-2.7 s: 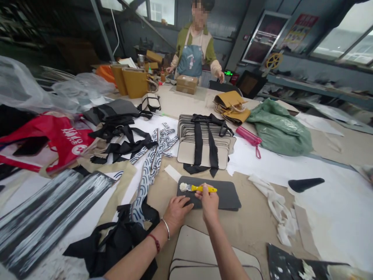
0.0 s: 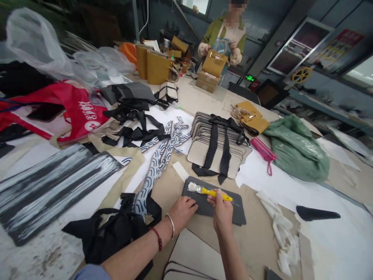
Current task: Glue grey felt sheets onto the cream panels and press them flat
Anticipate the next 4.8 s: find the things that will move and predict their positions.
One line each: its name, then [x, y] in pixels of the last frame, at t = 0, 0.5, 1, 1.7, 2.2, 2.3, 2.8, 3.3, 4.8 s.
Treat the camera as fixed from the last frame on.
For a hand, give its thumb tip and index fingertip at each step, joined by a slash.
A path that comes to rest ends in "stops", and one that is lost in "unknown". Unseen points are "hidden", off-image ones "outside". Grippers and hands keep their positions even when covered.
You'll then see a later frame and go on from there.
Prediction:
yellow-handled glue brush: [210, 192] [244, 204] [250, 214] [261, 232] [245, 213] [237, 212] [226, 208] [221, 205] [274, 241]
left hand: [196, 211]/[198, 208] [191, 211]/[198, 208] [191, 212]/[198, 208] [191, 211]/[197, 208] [191, 210]/[197, 209] [192, 209]/[197, 209] [190, 211]/[197, 209] [182, 206]/[185, 195] [185, 207]/[186, 200]
right hand: [218, 190]/[215, 191] [248, 201]/[244, 202] unknown

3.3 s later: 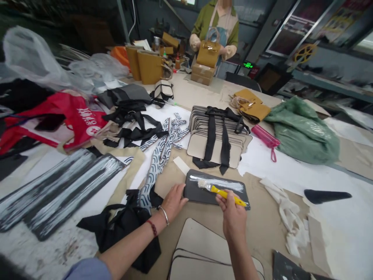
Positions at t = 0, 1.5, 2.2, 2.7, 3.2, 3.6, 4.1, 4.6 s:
yellow-handled glue brush: [221, 193] [277, 223] [268, 210] [268, 207] [221, 209] [217, 210] [219, 211] [239, 201]
left hand: [185, 198]/[187, 187] [188, 198]/[188, 192] [194, 199]/[196, 193] [187, 193]/[189, 187] [183, 181]/[189, 176] [184, 177]/[191, 171] [190, 181]/[188, 183] [189, 182]/[186, 185]
right hand: [231, 191]/[226, 191] [284, 222]/[276, 221] [273, 207]/[267, 207] [267, 210]/[264, 204] [218, 215]/[216, 205] [213, 217]/[211, 208] [218, 220]/[215, 209] [240, 206]/[237, 197]

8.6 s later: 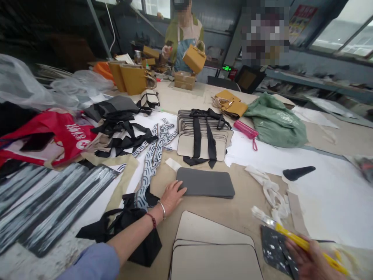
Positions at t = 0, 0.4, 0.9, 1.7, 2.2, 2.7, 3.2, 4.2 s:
yellow-handled glue brush: [294, 237] [206, 175] [204, 173] [237, 185] [207, 188] [254, 195] [198, 196] [183, 180]
left hand: [180, 197]/[186, 189] [184, 191]/[189, 189] [185, 192]/[189, 189] [183, 178]/[186, 177] [181, 177]/[184, 178] [182, 192]/[187, 183] [181, 191]/[186, 181] [176, 190]/[177, 184]
right hand: [295, 231]/[288, 231] [213, 172]/[211, 175] [207, 169]/[207, 172] [240, 181]/[237, 184] [211, 184]/[210, 188] [258, 191]/[256, 196] [203, 199]/[201, 192] [181, 183]/[179, 175]

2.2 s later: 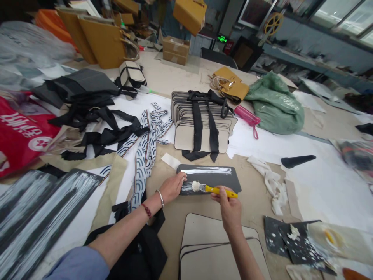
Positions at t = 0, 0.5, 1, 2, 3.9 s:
yellow-handled glue brush: [214, 191] [263, 193] [209, 205] [189, 188] [209, 201]
left hand: [183, 179]/[186, 179] [185, 194]/[189, 184] [184, 193]/[188, 182] [178, 193]/[178, 186] [177, 175]/[180, 165]
right hand: [221, 187]/[217, 188] [270, 190]/[264, 192] [215, 209]/[212, 201] [187, 192]/[183, 183] [207, 208]/[203, 199]

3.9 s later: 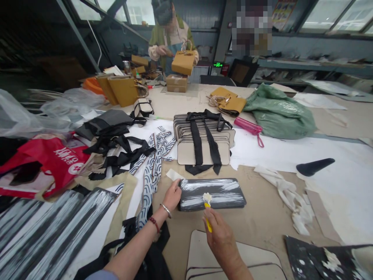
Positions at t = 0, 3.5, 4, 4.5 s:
yellow-handled glue brush: [208, 212] outside outside [333, 276]
grey felt sheet: [212, 193] hidden hidden outside
right hand: [206, 220]/[202, 211] outside outside outside/[333, 272]

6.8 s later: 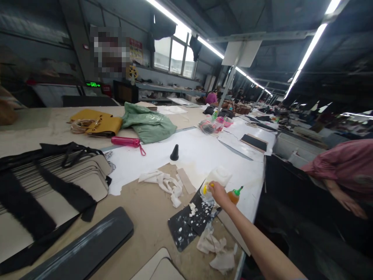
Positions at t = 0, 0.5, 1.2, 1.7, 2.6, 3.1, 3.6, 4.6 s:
yellow-handled glue brush: [209, 187] [175, 205] [83, 252] [62, 252] outside [97, 253] [133, 221] outside

